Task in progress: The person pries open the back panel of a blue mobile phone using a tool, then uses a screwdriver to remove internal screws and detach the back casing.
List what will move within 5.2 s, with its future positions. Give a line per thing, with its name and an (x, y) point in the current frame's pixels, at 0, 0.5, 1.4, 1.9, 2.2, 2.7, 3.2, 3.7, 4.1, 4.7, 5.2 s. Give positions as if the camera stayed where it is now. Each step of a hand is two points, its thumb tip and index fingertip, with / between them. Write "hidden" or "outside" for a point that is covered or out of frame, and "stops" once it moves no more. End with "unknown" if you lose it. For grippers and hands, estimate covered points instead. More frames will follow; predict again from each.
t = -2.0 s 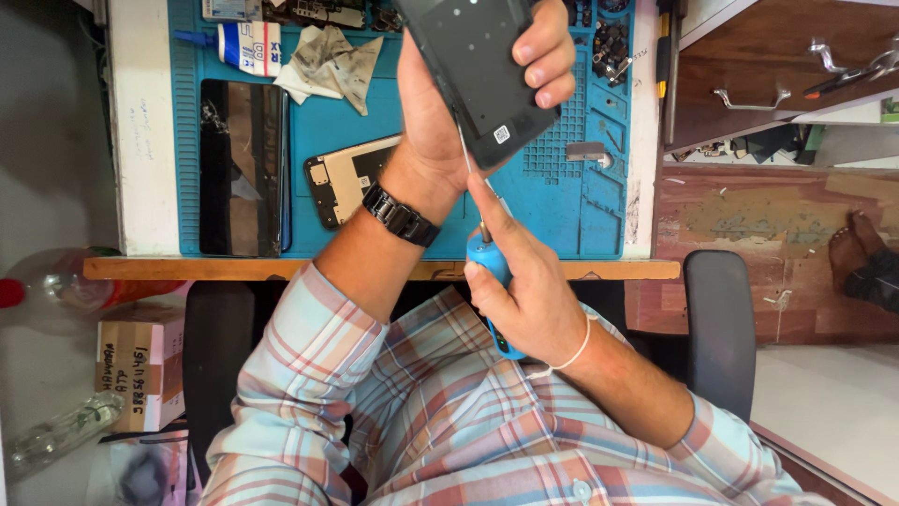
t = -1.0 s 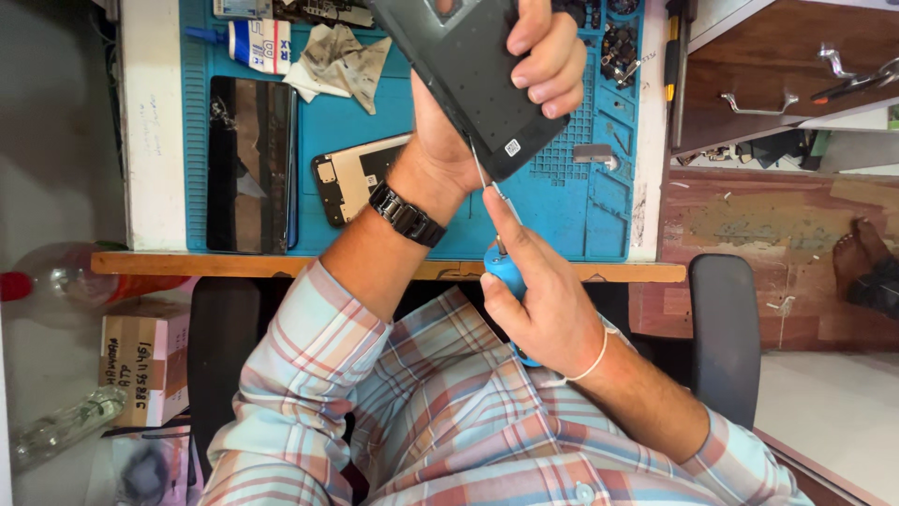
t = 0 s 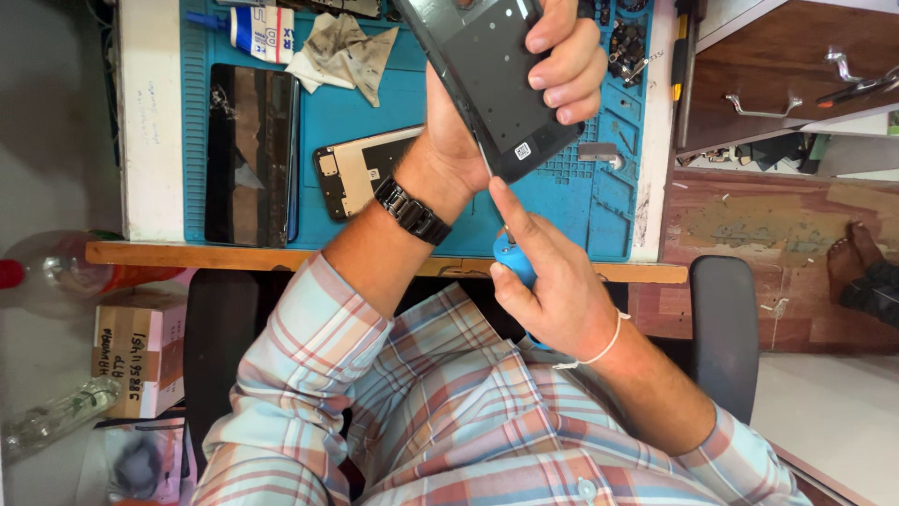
phone back panel (blue outside, black inside): (494, 70) (498, 77) (505, 77) (506, 76) (508, 78) (516, 85) (528, 82) (533, 90) (527, 93) (540, 108) (543, 111)
blue electric tool with thin metal rod: (513, 257) (509, 255) (500, 238) (514, 250) (506, 246) (497, 243) (516, 252) (534, 249) (534, 262) (513, 256) (509, 255)
left hand: outside/(522, 54) outside/(526, 64) outside/(534, 72) outside/(537, 61) outside/(537, 80) outside/(540, 84) (516, 6)/(592, 63) outside outside (482, 7)/(508, 39) (480, 9)/(511, 37)
right hand: (497, 268)/(500, 178) (493, 265)/(499, 176) (484, 249)/(492, 154) (503, 255)/(506, 165) (493, 255)/(498, 164) (480, 250)/(493, 153) (497, 256)/(520, 166) (517, 253)/(531, 165) (518, 270)/(541, 179) (497, 263)/(515, 169) (494, 263)/(513, 167)

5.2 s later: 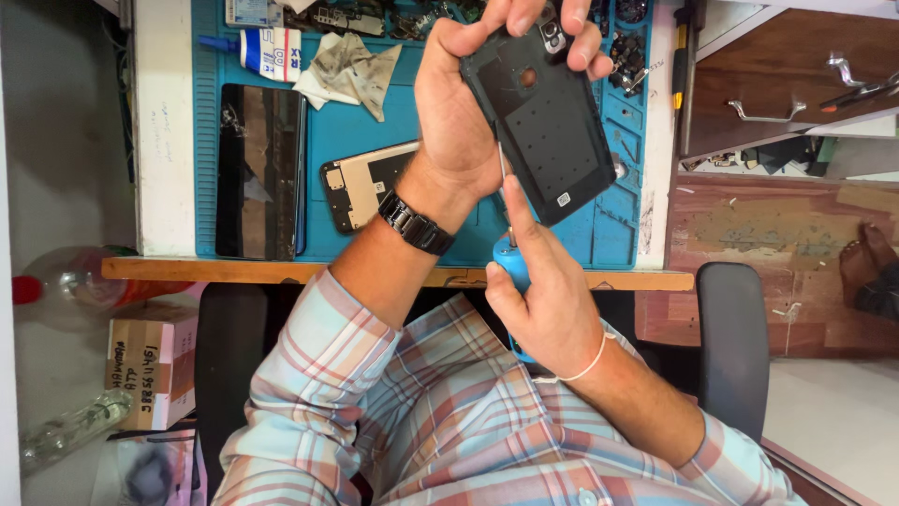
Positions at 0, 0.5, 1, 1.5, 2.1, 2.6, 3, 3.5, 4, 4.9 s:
phone back panel (blue outside, black inside): (541, 124) (543, 127) (543, 132) (546, 134) (548, 138) (551, 137) (552, 138) (555, 136) (553, 120) (584, 67)
blue electric tool with thin metal rod: (511, 264) (504, 258) (504, 256) (501, 251) (499, 241) (499, 238) (500, 235) (509, 233) (542, 241) (604, 249)
left hand: (476, 27)/(507, 52) (483, 35)/(513, 56) (514, 14)/(516, 63) (519, 18)/(522, 63) (523, 18)/(528, 65) (525, 24)/(532, 69) (533, 21)/(542, 70) (525, 1)/(536, 70) (525, 6)/(547, 69) (620, 46)/(617, 72)
right hand: (497, 271)/(514, 178) (487, 264)/(509, 170) (489, 261)/(513, 167) (485, 255)/(510, 163) (480, 246)/(508, 155) (483, 240)/(507, 150) (485, 241)/(512, 143) (489, 236)/(528, 135) (525, 258)/(559, 145) (588, 254)/(635, 165)

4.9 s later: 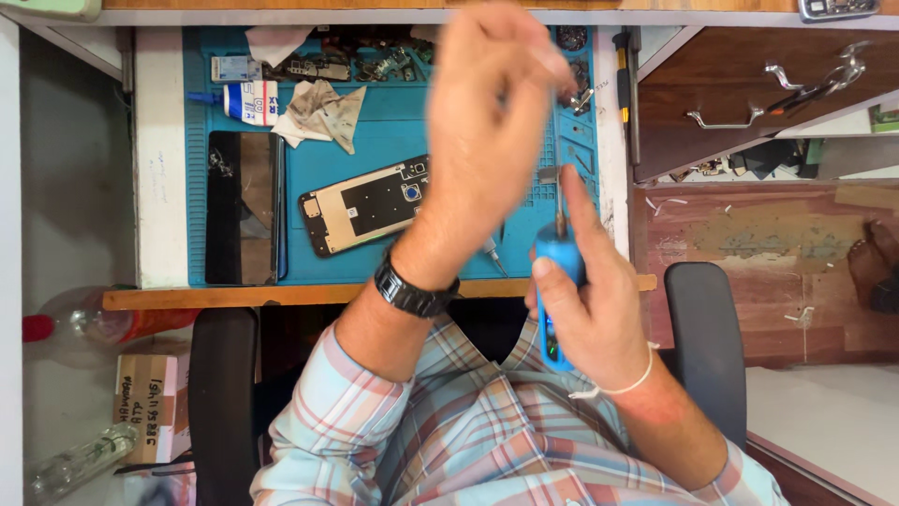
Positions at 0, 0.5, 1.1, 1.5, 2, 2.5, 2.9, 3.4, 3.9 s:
phone back panel (blue outside, black inside): (508, 101) (511, 113) (542, 152) (564, 118) (486, 59) (484, 63) stops
blue electric tool with thin metal rod: (558, 261) (541, 281) (626, 163) (644, 161) (566, 273) (549, 272) stops
left hand: (536, 81)/(539, 103) (679, 133)/(742, 89) (435, 121)/(470, 90) (529, 74)/(596, 108) outside/(530, 22) stops
right hand: (543, 267)/(578, 182) (523, 279)/(522, 230) (593, 153)/(613, 114) (613, 149)/(645, 79) (552, 277)/(564, 201) (535, 277)/(546, 194) (534, 279)/(541, 194) (534, 286)/(542, 203) (532, 279)/(544, 197)

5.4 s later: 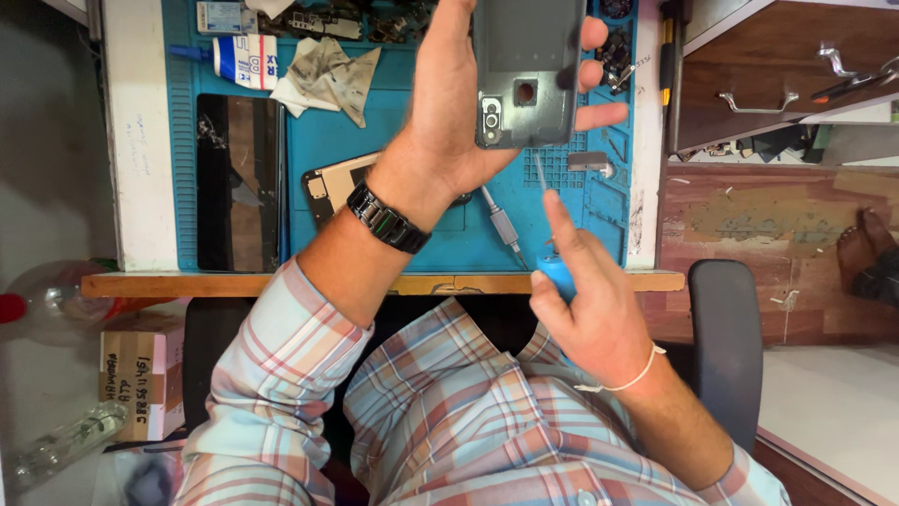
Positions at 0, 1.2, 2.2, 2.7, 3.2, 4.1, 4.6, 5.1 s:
phone back panel (blue outside, black inside): (527, 48) (542, 55) (526, 46) (522, 46) (529, 47) (523, 48) (523, 48) (503, 48)
blue electric tool with thin metal rod: (555, 273) (539, 277) (528, 280) (519, 278) (515, 281) (538, 276) (515, 270) (508, 273)
left hand: outside/(581, 1) outside/(596, 9) outside/(581, 15) outside/(580, 11) outside/(582, 13) outside/(573, 22) outside/(565, 14) outside/(525, 37)
right hand: (541, 276)/(558, 191) (525, 287)/(525, 201) (515, 292)/(518, 199) (506, 288)/(510, 197) (499, 288)/(514, 202) (525, 286)/(521, 199) (500, 281)/(510, 188) (494, 285)/(505, 193)

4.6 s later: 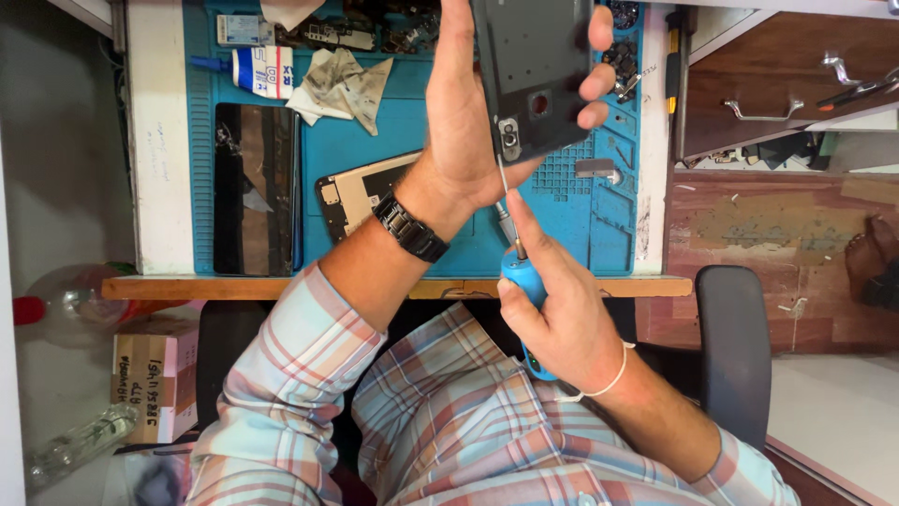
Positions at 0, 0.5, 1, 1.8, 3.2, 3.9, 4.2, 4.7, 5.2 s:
phone back panel (blue outside, black inside): (532, 59) (512, 59) (515, 67) (514, 72) (502, 71) (505, 71) (502, 73) (503, 76) (508, 81)
blue electric tool with thin metal rod: (523, 277) (515, 279) (516, 278) (521, 274) (505, 272) (511, 270) (510, 267) (504, 264) (503, 260)
left hand: outside/(574, 26) outside/(534, 49) outside/(539, 50) (481, 3)/(575, 3) outside/(551, 32) (475, 2)/(562, 23) (473, 1)/(554, 27) (473, 8)/(548, 37) (495, 13)/(541, 58)
right hand: (508, 288)/(518, 196) (501, 292)/(513, 201) (498, 288)/(509, 198) (507, 285)/(514, 195) (490, 283)/(500, 189) (492, 279)/(510, 191) (497, 274)/(506, 183) (487, 272)/(503, 178) (487, 268)/(503, 171)

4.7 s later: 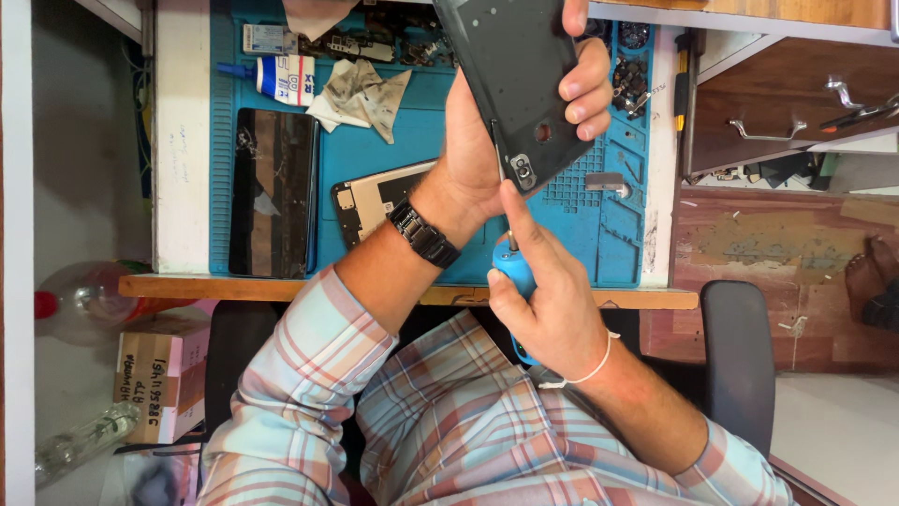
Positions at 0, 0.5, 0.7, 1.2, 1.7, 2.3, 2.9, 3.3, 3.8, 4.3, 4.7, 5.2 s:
phone back panel (blue outside, black inside): (518, 84) (523, 89) (526, 89) (534, 95) (518, 111) (561, 173) (462, 71) (553, 87) (561, 121) (548, 124) stops
blue electric tool with thin metal rod: (513, 268) (512, 264) (511, 263) (506, 259) (574, 240) (578, 236) (575, 251) (603, 237) (631, 209) (552, 291) (543, 290) (535, 282)
left hand: (491, 18)/(563, 48) (512, 24)/(556, 68) (519, 29)/(558, 71) (543, 38)/(573, 84) (575, 26)/(580, 91) (602, 81)/(603, 100) outside/(470, 19) (632, 6)/(666, 51) outside/(537, 58) outside/(507, 56) outside/(512, 56) outside/(512, 57)
right hand: (496, 276)/(514, 184) (495, 272)/(514, 177) (495, 268)/(514, 175) (489, 266)/(509, 169) (551, 251)/(598, 152) (562, 226)/(605, 139) (563, 252)/(597, 172) (594, 224)/(595, 178) (599, 191)/(629, 174) (537, 302)/(546, 213) (525, 302)/(538, 211) (515, 295)/(530, 201)

